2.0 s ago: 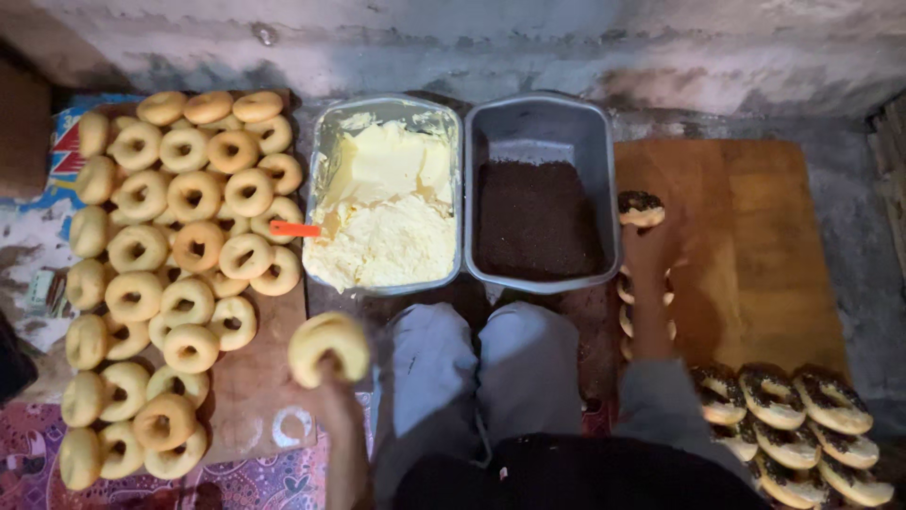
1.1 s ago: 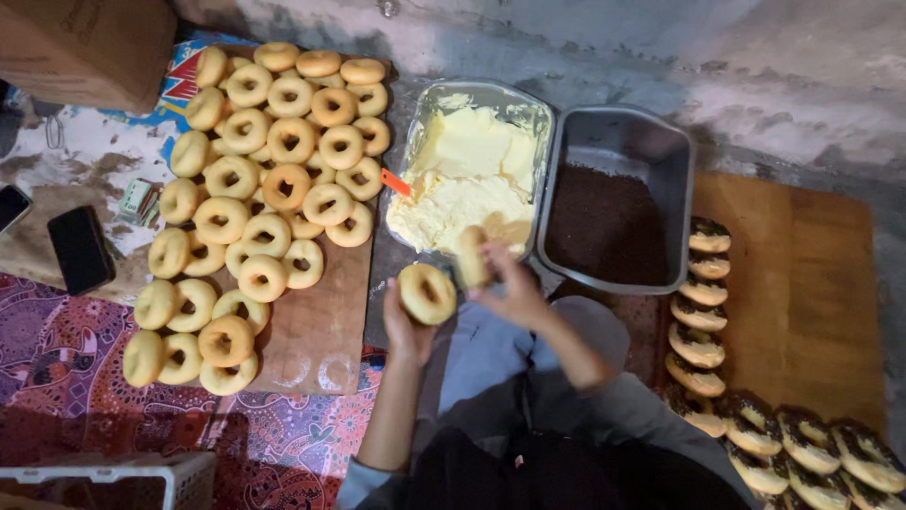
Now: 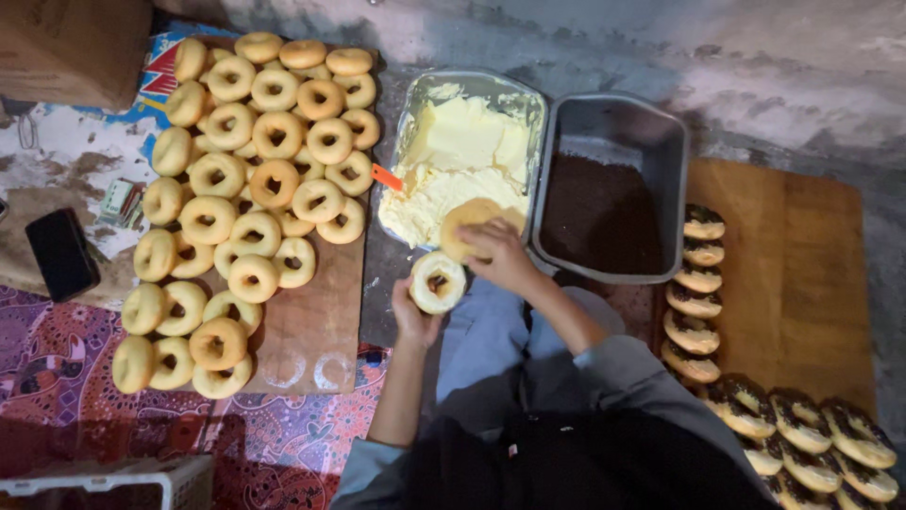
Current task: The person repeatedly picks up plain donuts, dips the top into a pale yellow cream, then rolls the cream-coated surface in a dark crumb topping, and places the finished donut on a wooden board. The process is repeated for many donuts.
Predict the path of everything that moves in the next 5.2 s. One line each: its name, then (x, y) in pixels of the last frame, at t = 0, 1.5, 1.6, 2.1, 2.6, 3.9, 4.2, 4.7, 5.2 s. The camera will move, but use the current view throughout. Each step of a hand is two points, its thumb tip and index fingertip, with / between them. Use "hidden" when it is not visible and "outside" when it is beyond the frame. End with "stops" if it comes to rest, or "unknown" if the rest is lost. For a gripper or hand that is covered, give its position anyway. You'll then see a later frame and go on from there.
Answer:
ring donut: (471, 229) (573, 184) (573, 185) (710, 202) (693, 184) hidden (701, 198) stops
ring donut: (436, 283) (486, 259) (484, 258) (455, 263) (468, 257) (682, 186) (720, 156) (698, 173) (698, 173)
left hand: (409, 274)/(433, 262) (452, 248)/(477, 237) (452, 249)/(477, 237) (424, 255)/(447, 240) (438, 253)/(465, 236) (330, 291)/(339, 294) (302, 311)/(308, 310) (293, 287)/(301, 290) (314, 208)/(313, 240)
right hand: (463, 275)/(447, 244) (574, 195)/(581, 174) (570, 200)/(575, 180) (731, 218)/(727, 204) (706, 186)/(714, 176) (705, 188)/(693, 178) (733, 162)/(738, 151) (719, 177)/(728, 170) (682, 279)/(685, 276)

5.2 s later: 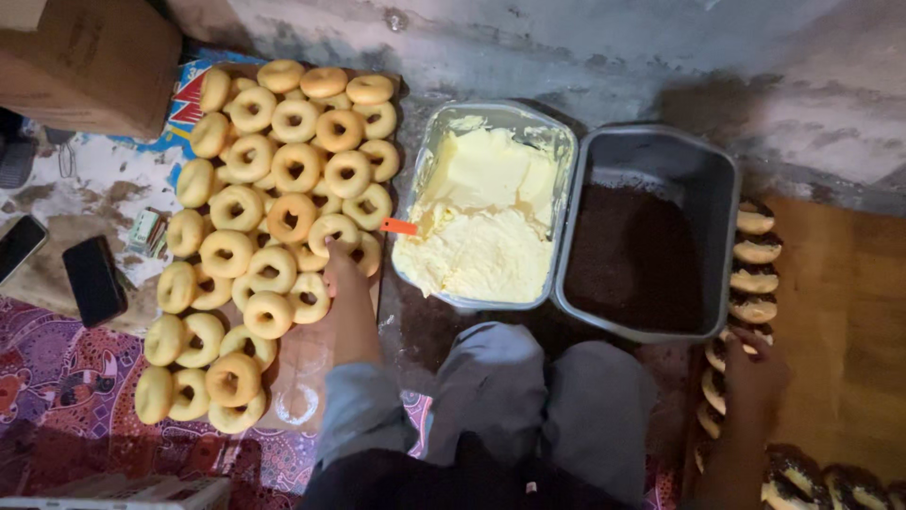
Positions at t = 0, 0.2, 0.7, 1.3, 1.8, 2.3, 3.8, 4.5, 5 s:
ring donut: (333, 237) (335, 234) (443, 363) (479, 272) (449, 305) (531, 321) (820, 434) (806, 442) (806, 442)
ring donut: (362, 255) (361, 251) (446, 398) (422, 338) (429, 331) (474, 337) (564, 343) (605, 298) (623, 262)
left hand: (333, 237)/(333, 267) (331, 234)/(336, 238) (429, 366)/(431, 349) (390, 318)/(423, 304) (401, 315)/(433, 297) (446, 310)/(477, 296) (508, 318)/(537, 304) (523, 316)/(530, 311) (406, 327)/(421, 325)
right hand: (732, 339)/(736, 334) (701, 334)/(703, 325) (451, 351)/(452, 311) (468, 295)/(459, 271) (461, 323)/(447, 299) (518, 349)/(502, 324) (842, 450)/(859, 434) (631, 279)/(615, 267) (635, 265)/(631, 252)

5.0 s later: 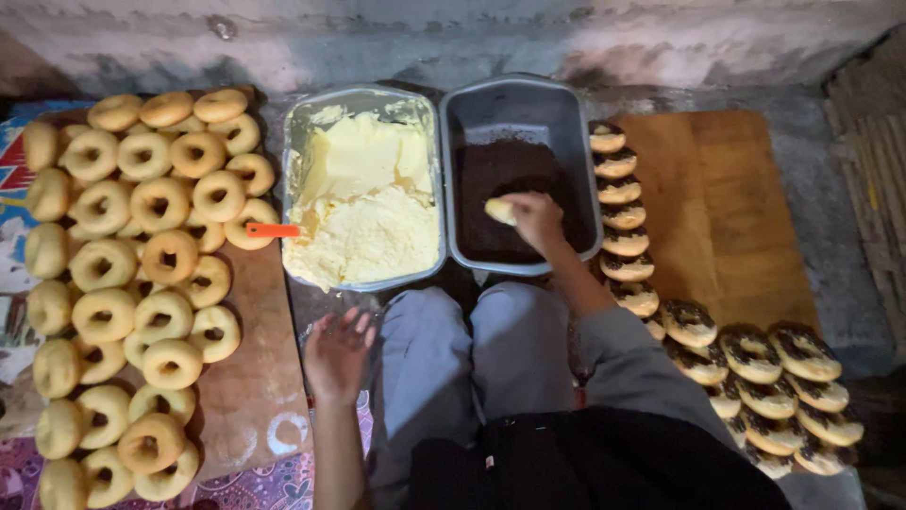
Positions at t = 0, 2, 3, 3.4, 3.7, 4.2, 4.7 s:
ring donut: (504, 211) (685, 285) (681, 296) stops
ring donut: (171, 364) (171, 364) (171, 364) (171, 364) (171, 364) (200, 332) (402, 336)
golden-brown ring donut: (151, 443) (151, 443) (151, 443) (137, 434) (163, 430) (218, 342) (325, 369)
left hand: (315, 329)/(330, 322) (352, 439)/(362, 442) (227, 474)/(222, 477) (145, 438)/(122, 470) (169, 420)/(135, 444) (216, 341)/(163, 350) (296, 354)/(340, 332)
right hand: (519, 212)/(513, 201) (673, 333)/(722, 313) (655, 310)/(715, 287) (671, 304)/(740, 293) (680, 308)/(713, 295) (497, 295)/(505, 274) (431, 340)/(399, 312)

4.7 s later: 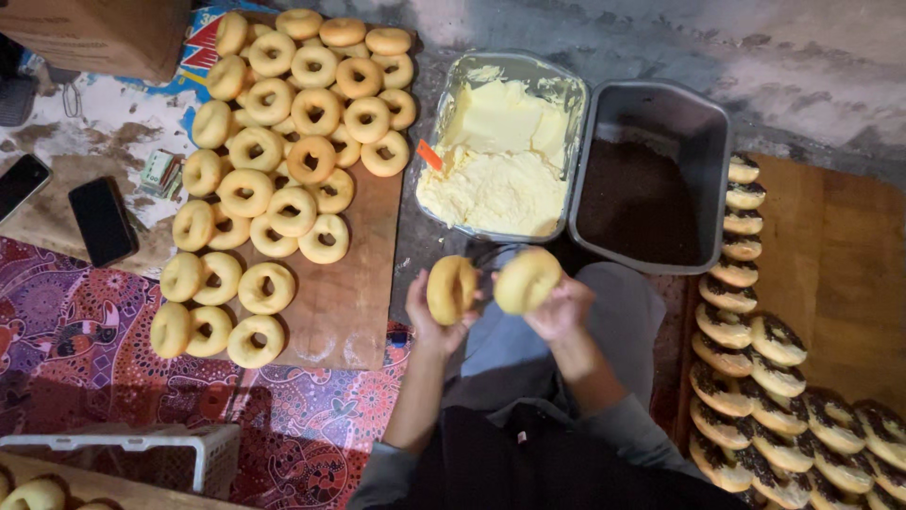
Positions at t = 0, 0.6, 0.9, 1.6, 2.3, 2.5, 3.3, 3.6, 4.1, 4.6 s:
ring donut: (527, 280) (464, 247) (451, 228) (502, 209) (560, 259) (576, 249) (620, 203) (748, 259) (776, 297) (783, 306)
golden-brown ring donut: (450, 289) (440, 267) (432, 256) (465, 260) (548, 251) (542, 248) (538, 247) (534, 250) (545, 250) (629, 289)
left hand: (422, 272)/(464, 264) (414, 248)/(444, 237) (402, 244)/(437, 235) (436, 254)/(461, 241) (531, 256)/(526, 228) (507, 237)/(536, 225) (492, 241)/(525, 230) (486, 243)/(518, 231) (493, 243)/(524, 236) (582, 255)/(593, 262)
right hand: (554, 291)/(530, 258) (467, 269)/(466, 243) (460, 253)/(454, 233) (483, 248)/(484, 222) (554, 273)/(567, 243) (563, 265)/(580, 238) (616, 223)/(607, 210) (774, 274)/(763, 259) (786, 310)/(802, 300) (634, 283)/(620, 259)

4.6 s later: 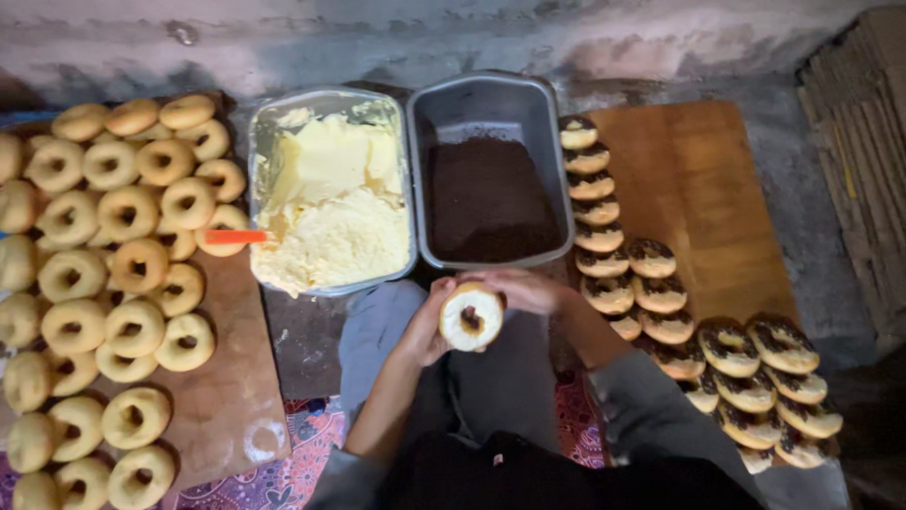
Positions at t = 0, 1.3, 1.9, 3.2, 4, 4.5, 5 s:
golden-brown ring donut: (470, 317) (653, 224) (645, 231) stops
ring donut: (136, 417) (136, 417) (136, 417) (342, 310) (358, 253) (323, 331) (395, 310)
ring donut: (140, 477) (140, 477) (127, 481) (299, 350) (314, 329) (308, 342) (360, 319)
left hand: (438, 283)/(455, 283) (238, 389)/(251, 383) (104, 487)/(102, 494) (265, 338)/(294, 320) (279, 333)/(308, 306) (282, 322)/(318, 302) (340, 326)/(355, 297)
right hand: (497, 293)/(479, 272) (665, 223)/(679, 206) (635, 251)/(646, 245) (335, 352)/(335, 328) (350, 282)/(332, 271) (350, 349)/(314, 347) (386, 324)/(385, 307)

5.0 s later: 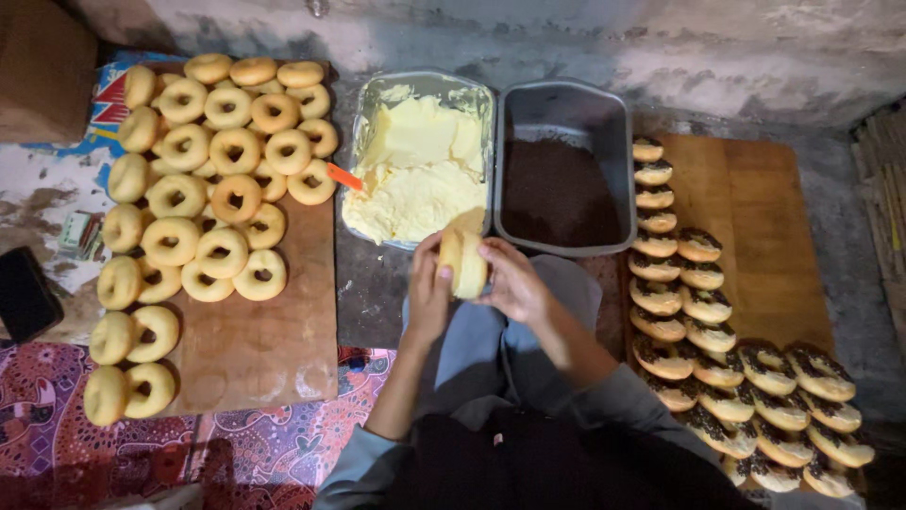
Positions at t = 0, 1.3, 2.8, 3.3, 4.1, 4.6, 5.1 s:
ring donut: (473, 265) (534, 209) (700, 214) stops
ring donut: (452, 259) (464, 261) (539, 241) (541, 204) (661, 212) (561, 187) (719, 190)
left hand: (433, 262)/(443, 244) (420, 260)/(454, 249) (486, 247)/(511, 242) (434, 251)/(460, 243) (455, 310)/(432, 295) (468, 299)/(441, 284) (467, 299)/(439, 286)
right hand: (466, 273)/(466, 258) (536, 224)/(530, 205) (568, 238)/(545, 230) (534, 223)/(526, 203) (680, 214)/(662, 199) (529, 218)/(526, 217) (741, 204)/(738, 199)

